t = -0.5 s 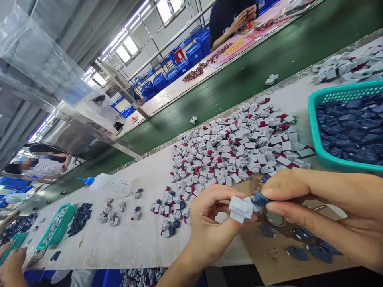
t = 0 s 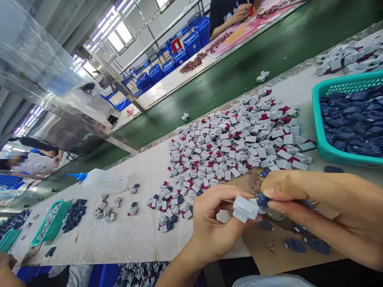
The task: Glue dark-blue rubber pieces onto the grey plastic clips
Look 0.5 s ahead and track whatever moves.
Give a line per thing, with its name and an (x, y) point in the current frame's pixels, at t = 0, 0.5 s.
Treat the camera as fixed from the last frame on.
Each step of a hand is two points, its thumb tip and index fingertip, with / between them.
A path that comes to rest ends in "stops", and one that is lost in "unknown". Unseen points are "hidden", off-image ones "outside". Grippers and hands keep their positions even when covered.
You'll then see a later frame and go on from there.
grey plastic clip: (246, 209) (249, 200)
left hand: (258, 212)/(259, 198) (269, 211)/(260, 200)

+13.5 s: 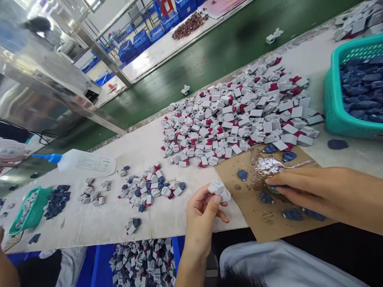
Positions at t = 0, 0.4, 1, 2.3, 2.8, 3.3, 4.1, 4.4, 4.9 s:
grey plastic clip: (219, 191) (225, 200) (229, 200) (174, 194) stops
dark-blue rubber piece: (271, 187) (274, 186) (274, 179) (183, 195) stops
grey plastic clip: (186, 90) (186, 90) (186, 90) (186, 90) (143, 106) (158, 124) (212, 191) (231, 203) (225, 197)
dark-blue rubber piece: hidden hidden hidden hidden hidden hidden outside (314, 177) (286, 183)
left hand: (224, 195)/(222, 186) (231, 203)/(224, 201) (234, 204)/(229, 198) (174, 200)/(163, 188) (148, 114)/(143, 107) unknown
right hand: (286, 191)/(272, 189) (281, 186)/(284, 193) (268, 181)/(276, 186) unknown

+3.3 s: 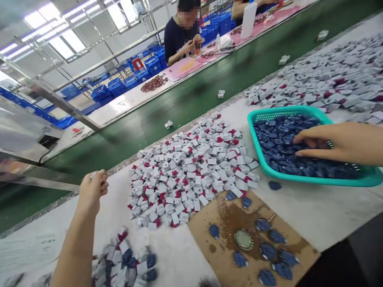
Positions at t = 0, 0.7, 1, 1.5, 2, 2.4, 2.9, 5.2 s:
grey plastic clip: (118, 190) outside outside (196, 283) (213, 284) outside outside hidden
dark-blue rubber piece: hidden (308, 168) (264, 241) (251, 237) (242, 242) (243, 274) (244, 285) hidden
right hand: (300, 154)/(296, 146) (301, 183)/(296, 167) (267, 249)/(260, 235) (248, 242)/(256, 243) (244, 246)/(263, 251) (244, 286)/(248, 281) outside unknown

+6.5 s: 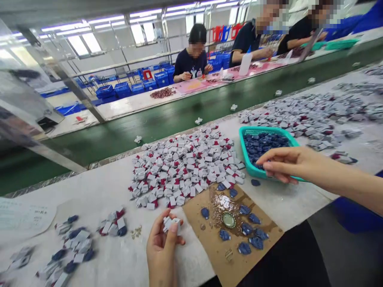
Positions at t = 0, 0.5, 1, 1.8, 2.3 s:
grey plastic clip: (171, 224) (187, 236) (195, 238) (203, 245) (201, 245)
dark-blue rubber piece: hidden (235, 212) (228, 221) (221, 236) (215, 230)
left hand: (178, 219)/(169, 211) (195, 231)/(189, 219) (206, 241)/(195, 228) (217, 251)/(207, 238) (218, 259)/(204, 237)
right hand: (259, 164)/(254, 167) (233, 216)/(229, 213) (230, 224)/(239, 234) (220, 243)/(222, 242) (222, 230)/(210, 226)

